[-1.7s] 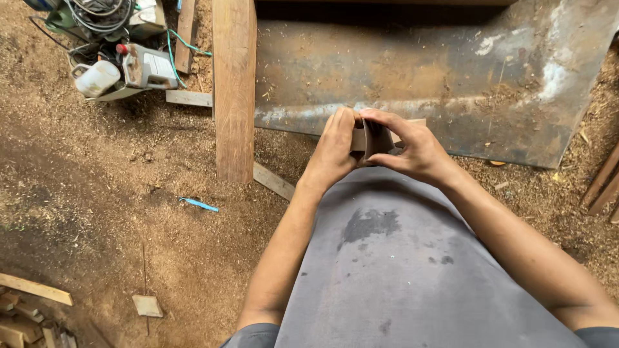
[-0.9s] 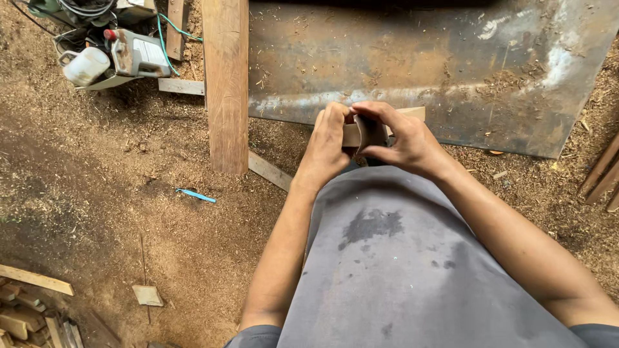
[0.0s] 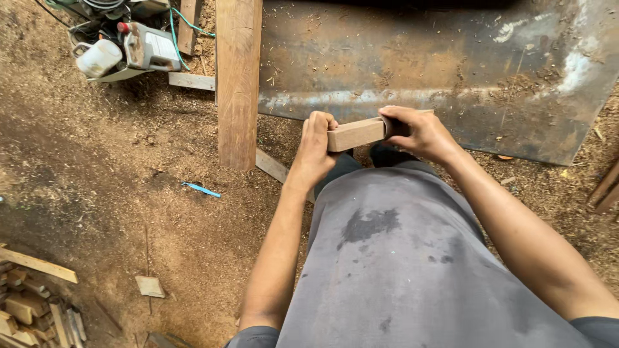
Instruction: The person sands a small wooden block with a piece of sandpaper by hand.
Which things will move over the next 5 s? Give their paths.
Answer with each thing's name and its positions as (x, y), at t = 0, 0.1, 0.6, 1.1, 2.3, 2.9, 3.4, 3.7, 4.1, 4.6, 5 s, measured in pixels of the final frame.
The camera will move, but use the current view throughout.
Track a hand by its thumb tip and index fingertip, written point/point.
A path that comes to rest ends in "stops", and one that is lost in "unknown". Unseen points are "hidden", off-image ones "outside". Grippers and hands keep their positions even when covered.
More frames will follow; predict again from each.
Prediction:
small wooden block: (375, 130) (373, 131) (377, 129) (378, 129) (376, 127) (370, 128) (378, 128) (375, 131) (375, 133) (387, 122) (384, 123)
piece of sandpaper: (391, 127) (385, 130) (354, 136) (357, 136) (357, 132) (379, 127) (354, 139) (388, 128) (383, 131) (355, 138) (357, 136)
left hand: (333, 148)/(332, 125) (334, 148)/(333, 124) (329, 145)/(332, 122) (333, 149)/(333, 124) (339, 143)/(331, 120) (339, 149)/(326, 128) (338, 148)/(331, 128) (340, 151)/(331, 131) (338, 151)/(337, 129) (350, 142)/(344, 121) (350, 141)/(345, 123)
right hand: (384, 144)/(375, 109) (379, 146)/(370, 111) (359, 150)/(349, 118) (363, 152)/(350, 119) (362, 146)/(350, 114) (373, 143)/(362, 112) (363, 153)/(351, 122) (383, 144)/(373, 113) (375, 151)/(367, 109) (359, 160)/(351, 115) (362, 154)/(352, 113)

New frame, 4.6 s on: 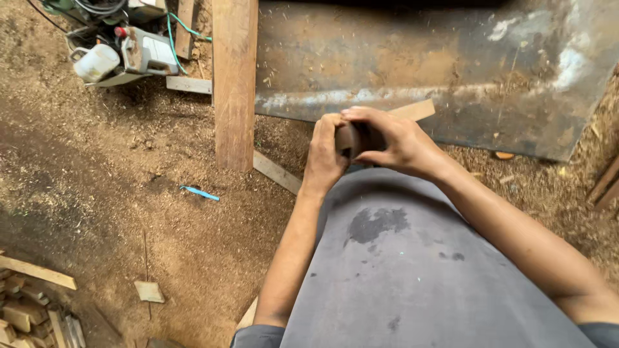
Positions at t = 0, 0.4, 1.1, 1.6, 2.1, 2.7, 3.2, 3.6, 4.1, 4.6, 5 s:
small wooden block: (387, 122) (384, 122) (380, 117) (382, 112) (392, 119) (400, 116) (399, 129) (396, 125) (400, 113) stops
piece of sandpaper: (355, 138) (357, 136) (369, 115) (357, 121) (370, 129) (377, 140) (402, 114) (393, 113) (376, 136) (364, 128) (365, 123)
left hand: (350, 143)/(344, 122) (350, 141)/(345, 123) (362, 144)/(337, 128) (360, 141)/(337, 129) (378, 150)/(363, 138) (391, 150)/(380, 129) (394, 156)/(379, 136) (392, 150)/(376, 131) (389, 152)/(378, 131) (388, 144)/(374, 130) (381, 145)/(370, 131)
right hand: (360, 160)/(351, 115) (362, 154)/(352, 113) (375, 115)/(360, 97) (371, 120)/(354, 111) (383, 122)/(363, 114) (391, 162)/(379, 150) (410, 120)/(392, 120) (407, 126)/(390, 120) (399, 154)/(385, 142) (388, 149)/(372, 140) (388, 133)/(374, 125)

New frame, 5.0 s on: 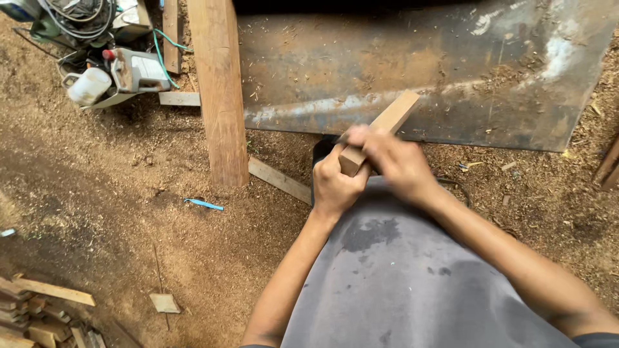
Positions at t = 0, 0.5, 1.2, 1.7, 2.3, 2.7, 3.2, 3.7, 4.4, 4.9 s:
small wooden block: (381, 127) (382, 130) (378, 133) (375, 141) (380, 134) (378, 143) (379, 131) (374, 145) (376, 131) (377, 132)
piece of sandpaper: (349, 138) (349, 145) (363, 146) (374, 120) (360, 142) (373, 131) (344, 159) (375, 125) (367, 124) (372, 124)
left hand: (368, 159)/(357, 144) (369, 162)/(355, 147) (371, 164)/(356, 142) (378, 164)/(359, 144) (380, 164)/(359, 159) (380, 166)/(362, 147) (373, 179)/(359, 161) (371, 172)/(354, 151) (374, 156)/(356, 137) (375, 155)/(357, 135)
right hand: (373, 147)/(360, 139) (372, 158)/(357, 155) (378, 146)/(367, 140) (384, 117)/(386, 123) (380, 140)/(376, 141) (386, 135)/(385, 132) (369, 182)/(366, 176) (386, 130)/(384, 128) (380, 135)/(368, 126) (386, 131)/(374, 121)

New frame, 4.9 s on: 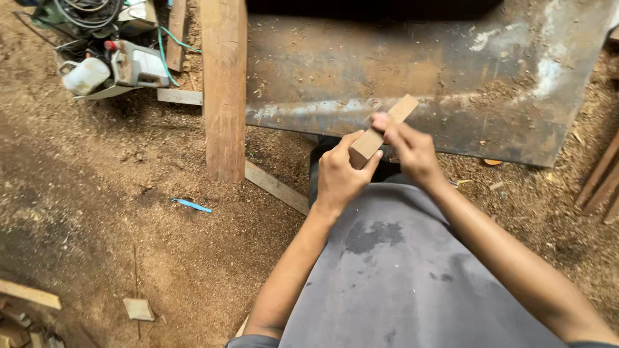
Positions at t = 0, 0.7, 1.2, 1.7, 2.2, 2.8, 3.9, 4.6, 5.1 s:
small wooden block: (382, 130) (379, 127) (375, 128) (367, 134) (372, 130) (387, 121) (387, 121) (383, 115) (401, 73)
piece of sandpaper: (376, 124) (390, 107) (346, 136) (362, 129) (373, 120) (366, 119) (393, 129) (395, 114) (408, 103)
left hand: (379, 152)/(362, 131) (375, 150)/(360, 128) (357, 156)/(349, 137) (353, 157)/(343, 133) (359, 156)/(347, 132) (371, 149)/(359, 128) (383, 135)/(386, 100) (353, 133)/(329, 106) (390, 116)/(392, 80)
right hand: (389, 130)/(378, 121) (393, 112)/(383, 105) (362, 159)/(352, 149) (372, 136)/(361, 127) (381, 128)/(370, 119) (377, 141)/(367, 130) (394, 146)/(400, 122) (397, 125)/(396, 106) (413, 99)/(406, 75)

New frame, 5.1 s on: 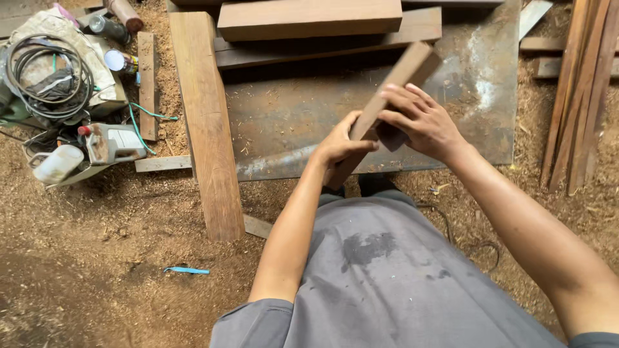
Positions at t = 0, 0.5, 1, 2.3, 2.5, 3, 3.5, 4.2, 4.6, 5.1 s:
small wooden block: (377, 109) (348, 109) (357, 138) (342, 143) (339, 152) (338, 151) (343, 146) (340, 150) (342, 149) (336, 149)
piece of sandpaper: (390, 135) (391, 134) (385, 120) (326, 161) (340, 146) (310, 196) (351, 129) (345, 139) (330, 159) (369, 140)
left hand: (375, 148)/(369, 114) (370, 139)/(340, 107) (361, 151)/(349, 128) (334, 181)/(320, 157) (335, 186)/(319, 162) (334, 183)/(320, 162) (341, 179)/(321, 157) (340, 181)/(320, 159) (337, 179)/(325, 160) (333, 174)/(319, 152)
right hand: (393, 130)/(383, 113) (384, 124)/(378, 117) (391, 117)/(373, 98) (340, 164)/(324, 155) (344, 159)/(330, 150) (322, 208)/(306, 197) (359, 131)/(353, 122) (349, 149)/(338, 142) (343, 167)/(331, 161) (374, 149)/(372, 134)

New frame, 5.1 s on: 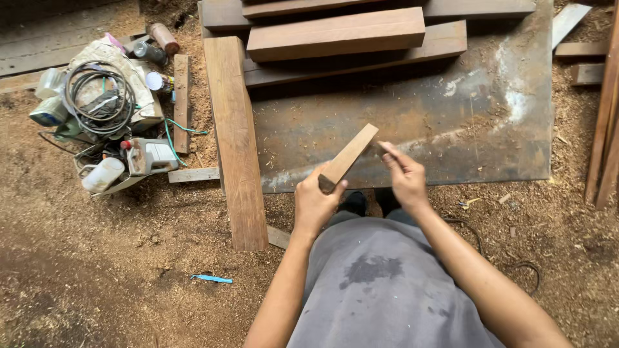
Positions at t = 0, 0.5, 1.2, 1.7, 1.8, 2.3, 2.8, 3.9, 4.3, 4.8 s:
small wooden block: (348, 157) (347, 191) (329, 169) (340, 175) (340, 174) (340, 175) (327, 184) (319, 188) stops
piece of sandpaper: (379, 149) (352, 188) (344, 169) (332, 180) (330, 178) (354, 161) (340, 177) (324, 182) (340, 177) (334, 180)
left hand: (346, 182)/(331, 161) (341, 217)/(334, 186) (337, 183)/(336, 158) (326, 195)/(322, 168) (325, 193)/(322, 167) (329, 192)/(328, 166) (331, 195)/(327, 167) (333, 196)/(325, 176) (330, 195)/(326, 168) (325, 191)/(325, 169)
right hand: (385, 157)/(382, 143) (362, 211)/(352, 187) (359, 188)/(343, 152) (344, 195)/(329, 156) (345, 193)/(329, 157) (358, 183)/(345, 145) (352, 195)/(334, 156) (347, 198)/(322, 161) (349, 190)/(330, 161) (352, 193)/(332, 159)

